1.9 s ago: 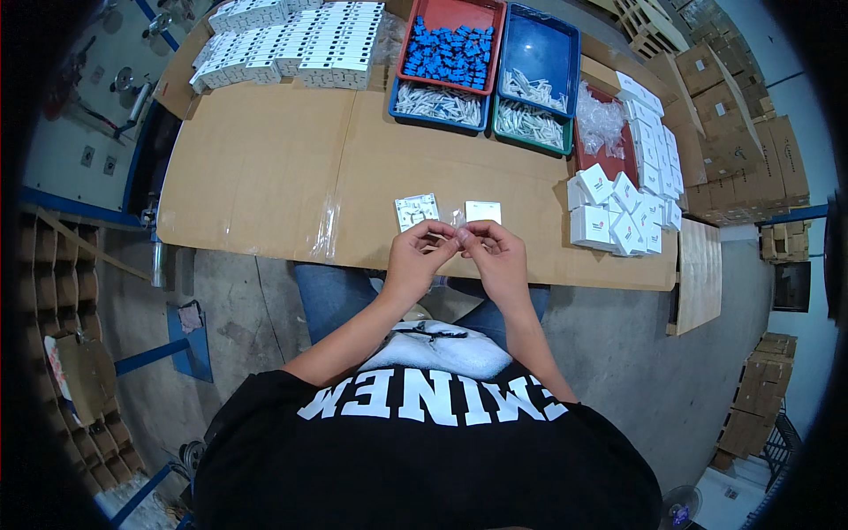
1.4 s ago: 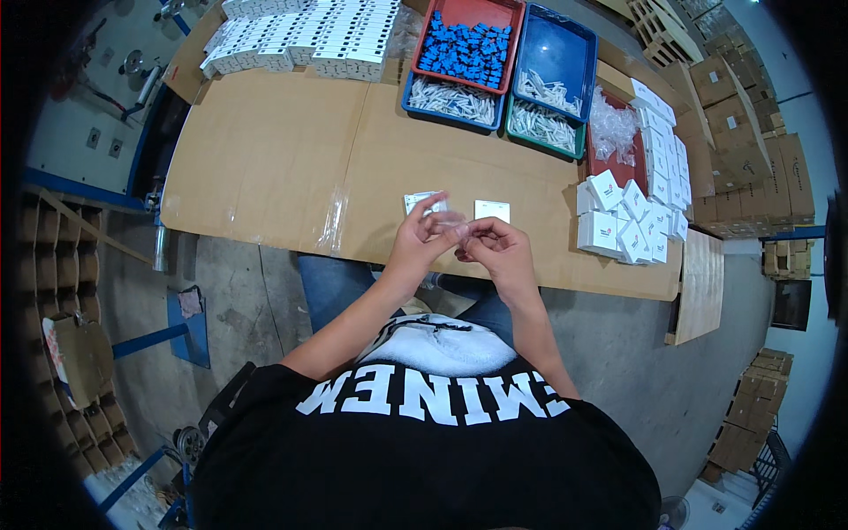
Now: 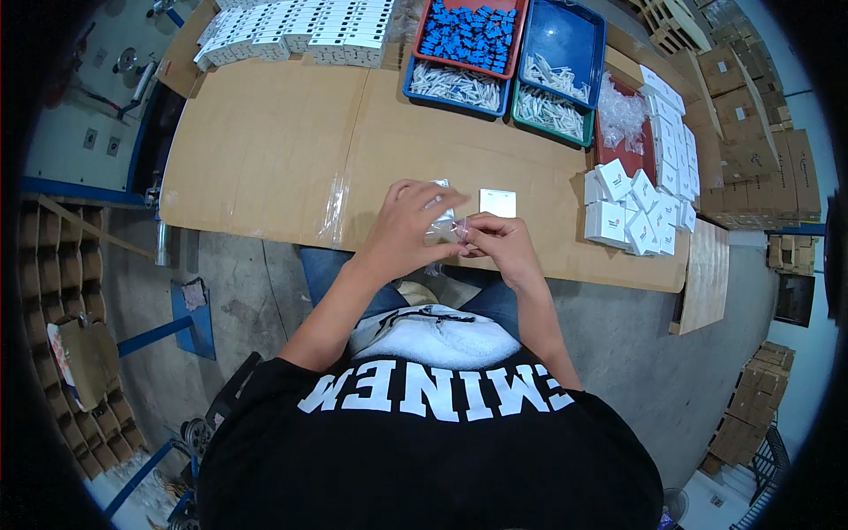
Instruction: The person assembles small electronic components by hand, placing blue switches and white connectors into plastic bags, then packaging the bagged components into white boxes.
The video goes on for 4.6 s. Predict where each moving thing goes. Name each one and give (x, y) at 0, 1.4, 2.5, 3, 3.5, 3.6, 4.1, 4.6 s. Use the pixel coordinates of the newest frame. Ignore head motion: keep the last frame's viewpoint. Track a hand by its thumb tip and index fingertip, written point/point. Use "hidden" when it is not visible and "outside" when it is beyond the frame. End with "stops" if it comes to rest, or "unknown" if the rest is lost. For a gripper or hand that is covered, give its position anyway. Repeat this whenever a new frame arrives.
small clear plastic bag: (449, 232) (397, 211) (403, 209) (411, 210) (408, 209) stops
left hand: (462, 240)/(466, 203) (393, 188)/(412, 206) (399, 187)/(422, 206) (397, 185)/(424, 198) (397, 190)/(419, 200) (398, 190)/(418, 200) (398, 191)/(417, 201) (394, 191)/(420, 207)
right hand: (466, 227)/(460, 227) (461, 104)/(455, 103) (465, 91)/(465, 90) (418, 181)/(417, 179) (409, 192)/(407, 196) (407, 188)/(404, 197) (399, 188)/(399, 198) (505, 111)/(504, 108)

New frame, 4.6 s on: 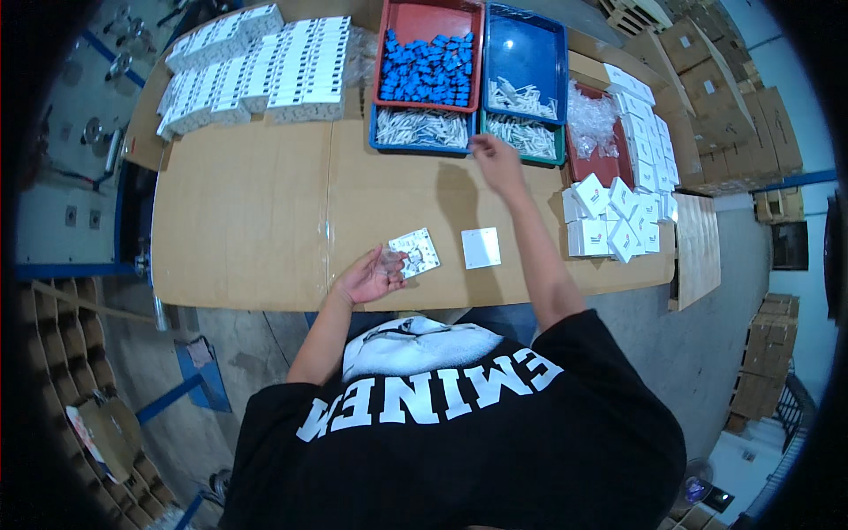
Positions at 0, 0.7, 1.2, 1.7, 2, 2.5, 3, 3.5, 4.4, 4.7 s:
small white connector: hidden (531, 99) (442, 208) (398, 252) (389, 255) hidden hidden hidden hidden hidden
small white connector: hidden hidden hidden hidden hidden hidden hidden hidden (502, 155) (415, 229)
right hand: (475, 146)/(474, 142) (530, 100)/(532, 100) (453, 204)/(450, 199) (405, 253)/(403, 248) (396, 257)/(394, 251) (389, 252)/(392, 252) (403, 225)/(399, 230) (531, 143)/(526, 139) (499, 157)/(500, 152) (416, 232)/(415, 226)

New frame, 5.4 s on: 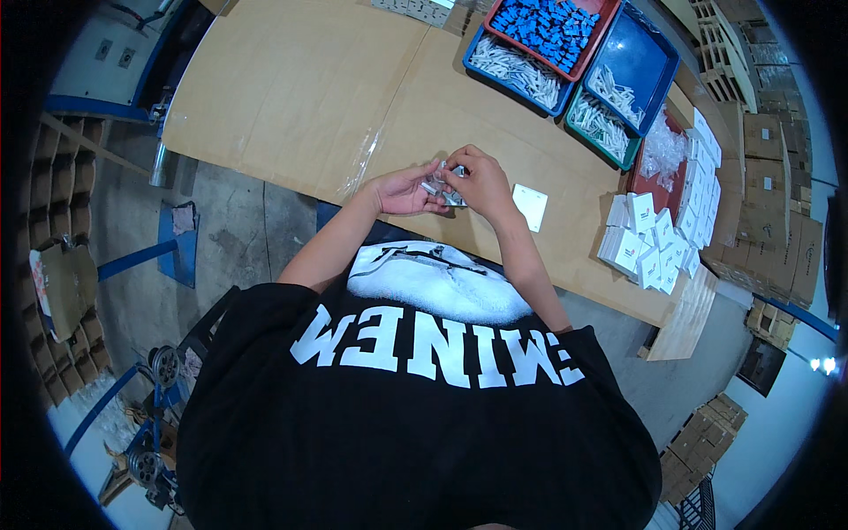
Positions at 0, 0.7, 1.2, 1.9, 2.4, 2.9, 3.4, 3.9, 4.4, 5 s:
small white connector: hidden hidden hidden hidden (497, 133) (449, 165) (442, 167) hidden hidden hidden
right hand: (447, 173)/(450, 171) (438, 167)/(437, 175) (465, 143)/(463, 143) (544, 95)/(545, 93) (502, 138)/(498, 123) (455, 168)/(456, 160) (446, 171)/(453, 167) (443, 163)/(446, 172) (495, 138)/(492, 137) (606, 86)/(606, 82)

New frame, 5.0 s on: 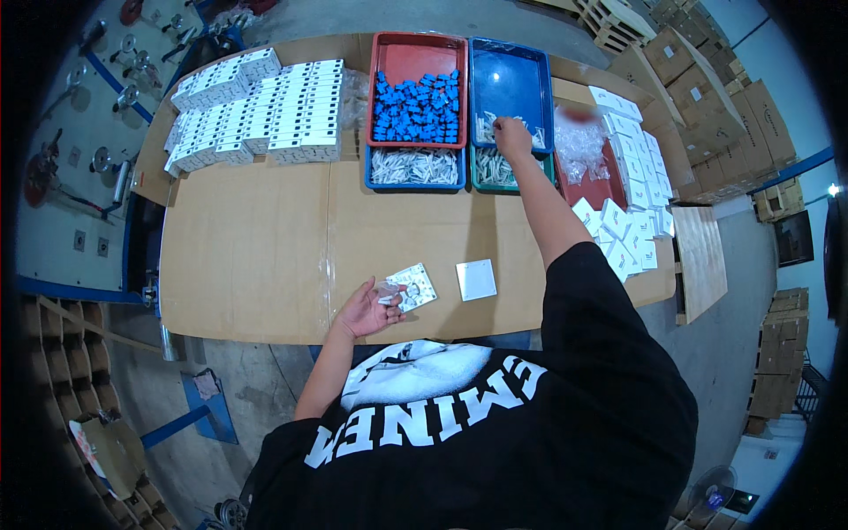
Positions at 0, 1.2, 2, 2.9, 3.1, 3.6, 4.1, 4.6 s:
small clear plastic bag: (386, 291) (387, 293) (402, 280) stops
small white connector: hidden (475, 172) (412, 272) hidden hidden hidden hidden hidden
left hand: (371, 275)/(405, 287) (369, 275)/(398, 279) (387, 265)/(413, 266) (391, 270)/(408, 269) (395, 268)/(407, 270) (389, 267)/(391, 262) stops
right hand: (497, 127)/(497, 123) (478, 180)/(474, 177) (419, 272)/(416, 265) (413, 284)/(411, 278) (416, 276)/(417, 269) (405, 276)/(407, 263) (410, 268)/(410, 265) (408, 270)/(408, 266)

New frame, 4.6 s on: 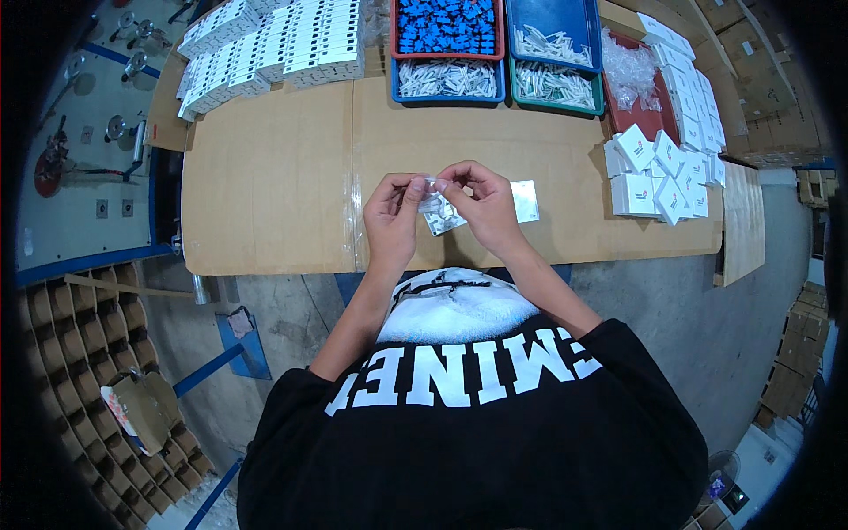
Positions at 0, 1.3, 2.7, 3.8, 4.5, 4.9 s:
small clear plastic bag: (432, 193) (426, 198) (444, 192) (446, 211) stops
left hand: (418, 182)/(423, 179) (402, 177)/(422, 172) (433, 203)/(433, 185) (442, 219)/(443, 210) (452, 231)/(442, 212) (452, 230)/(444, 210)
right hand: (440, 184)/(439, 181) (445, 190)/(443, 185) (455, 201)/(448, 182) (459, 206)/(458, 202) (465, 208)/(464, 205) (469, 209)/(469, 204)

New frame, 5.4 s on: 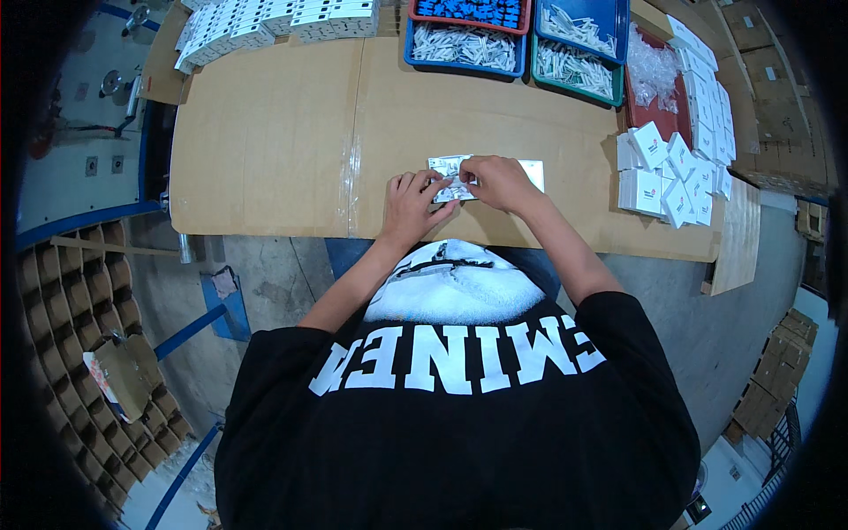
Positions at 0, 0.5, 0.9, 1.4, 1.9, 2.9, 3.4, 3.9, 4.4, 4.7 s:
blue switch: hidden hidden hidden hidden outside (484, 22) (455, 128) (449, 150) (440, 159) (439, 159)
left hand: (454, 203)/(447, 184) (453, 202)/(444, 183) (449, 202)/(427, 150) stops
right hand: (472, 186)/(471, 181) (475, 182)/(473, 180) (487, 164)/(483, 160) (493, 73)/(491, 70) outside (490, 32)/(494, 25) (463, 135)/(451, 120) (451, 160)/(450, 145) (446, 170)/(445, 156) (447, 173)/(443, 158)

